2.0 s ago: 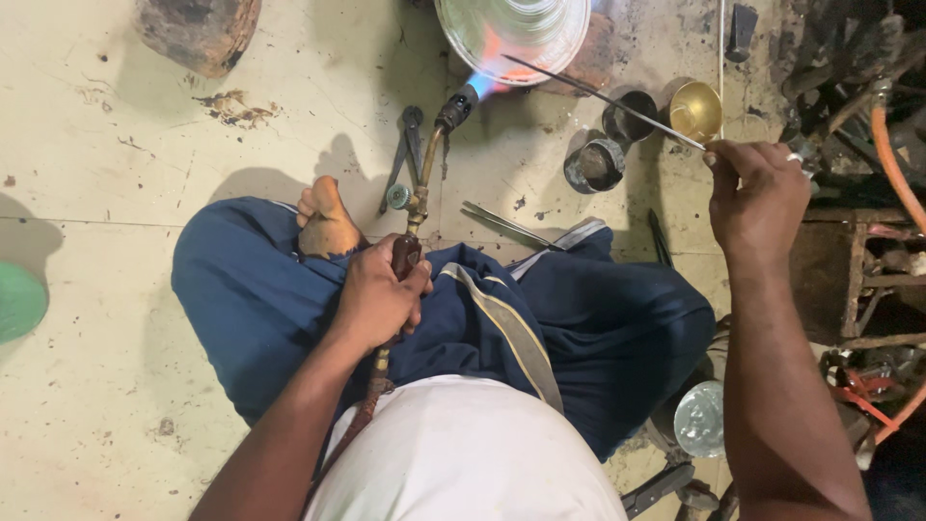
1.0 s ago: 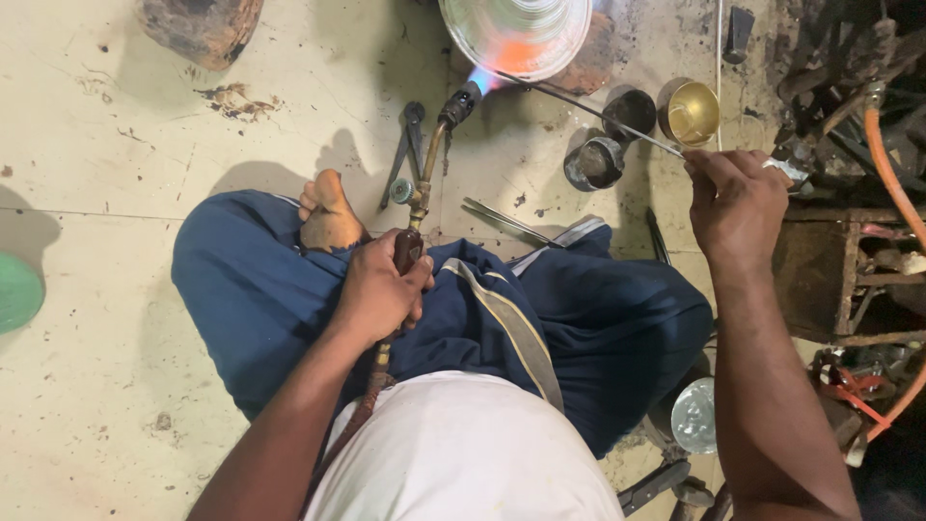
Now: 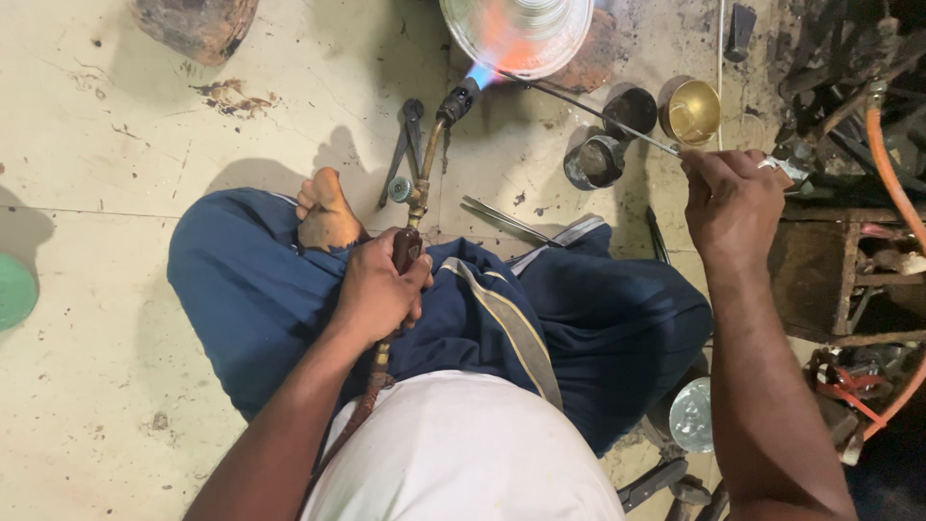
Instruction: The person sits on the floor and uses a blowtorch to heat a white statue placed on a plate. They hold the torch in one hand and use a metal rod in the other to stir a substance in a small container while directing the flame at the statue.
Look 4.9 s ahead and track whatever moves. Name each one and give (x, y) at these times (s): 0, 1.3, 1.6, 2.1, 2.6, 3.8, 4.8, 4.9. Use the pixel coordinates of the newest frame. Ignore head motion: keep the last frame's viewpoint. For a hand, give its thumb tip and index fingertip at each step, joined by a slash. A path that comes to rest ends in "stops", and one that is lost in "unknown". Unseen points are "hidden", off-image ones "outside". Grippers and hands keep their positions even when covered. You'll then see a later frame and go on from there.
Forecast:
thin metal rod: (593, 113) (390, 64) (390, 61) (610, 107) (596, 104) stops
right hand: (696, 165)/(686, 162) (388, 202)/(393, 171) (401, 212)/(418, 166) (724, 184)/(711, 183) (708, 167)/(689, 148) (706, 156)/(691, 146) stops

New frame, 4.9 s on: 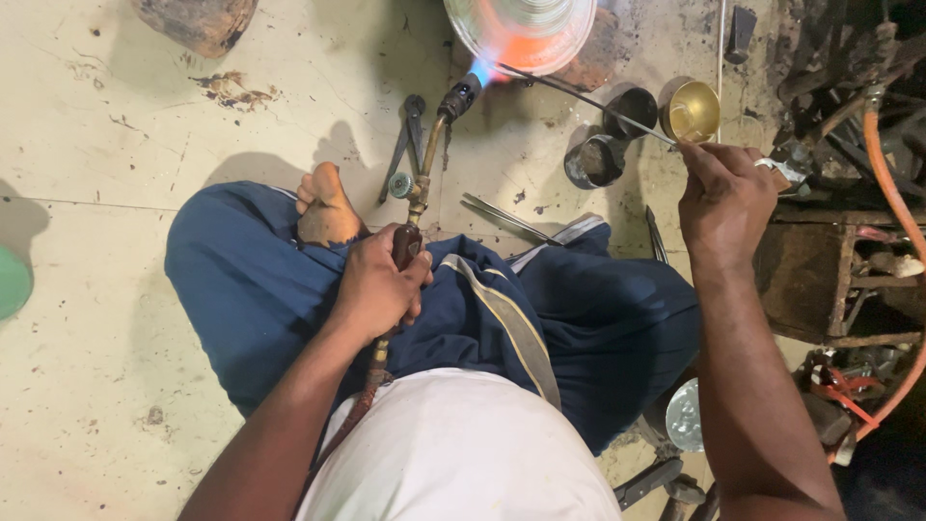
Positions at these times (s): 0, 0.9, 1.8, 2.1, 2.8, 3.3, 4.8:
right hand: (699, 159)/(685, 149) (716, 167)/(702, 156) stops

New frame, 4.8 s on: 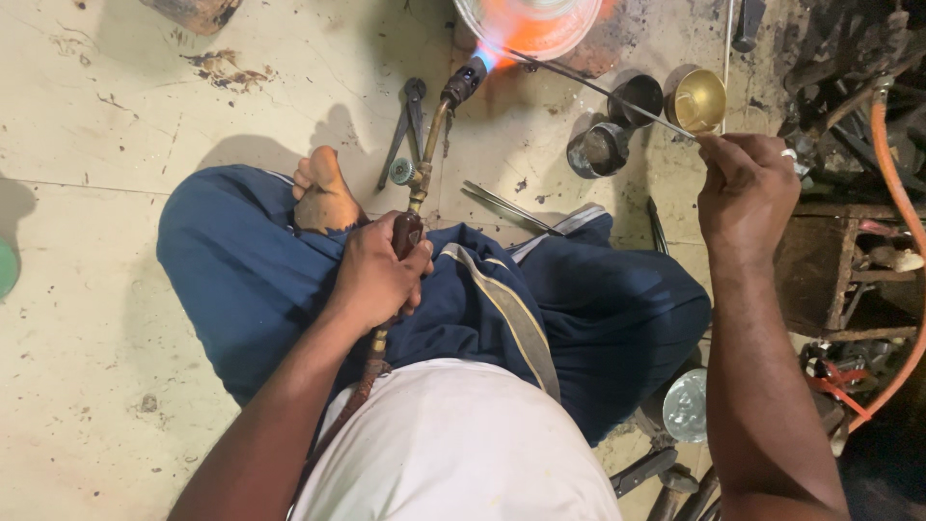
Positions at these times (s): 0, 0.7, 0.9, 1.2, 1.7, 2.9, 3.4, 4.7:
right hand: (718, 148)/(703, 145) (712, 146)/(698, 137) (713, 147)/(697, 140) (712, 151)/(699, 141) (711, 152)/(696, 142) (733, 146)/(718, 143) (736, 146)/(719, 137) (747, 159)/(729, 144)

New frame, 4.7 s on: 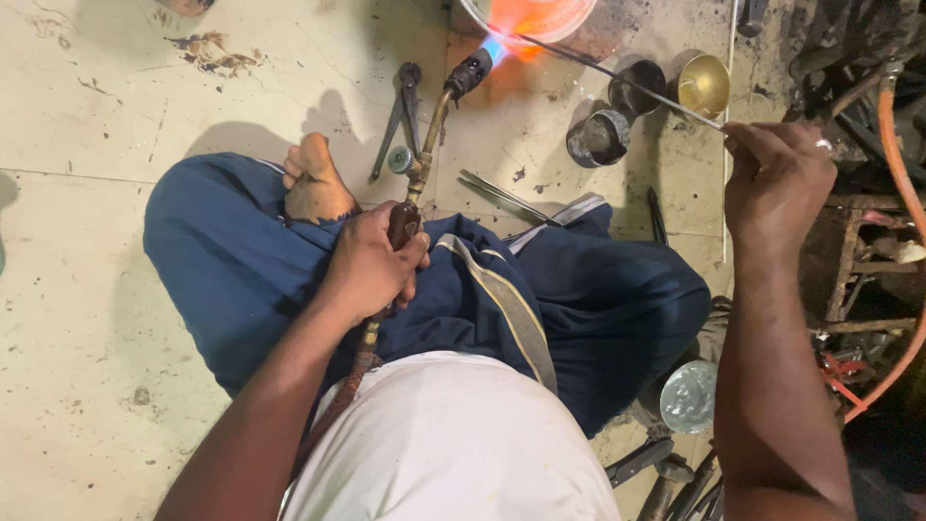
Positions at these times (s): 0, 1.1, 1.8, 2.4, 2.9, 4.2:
thin metal rod: (615, 77) (629, 55) (676, 48) (545, 134) stops
right hand: (750, 148)/(732, 133) (787, 108)/(762, 90) (780, 133)/(772, 120) (593, 234)/(589, 203) stops

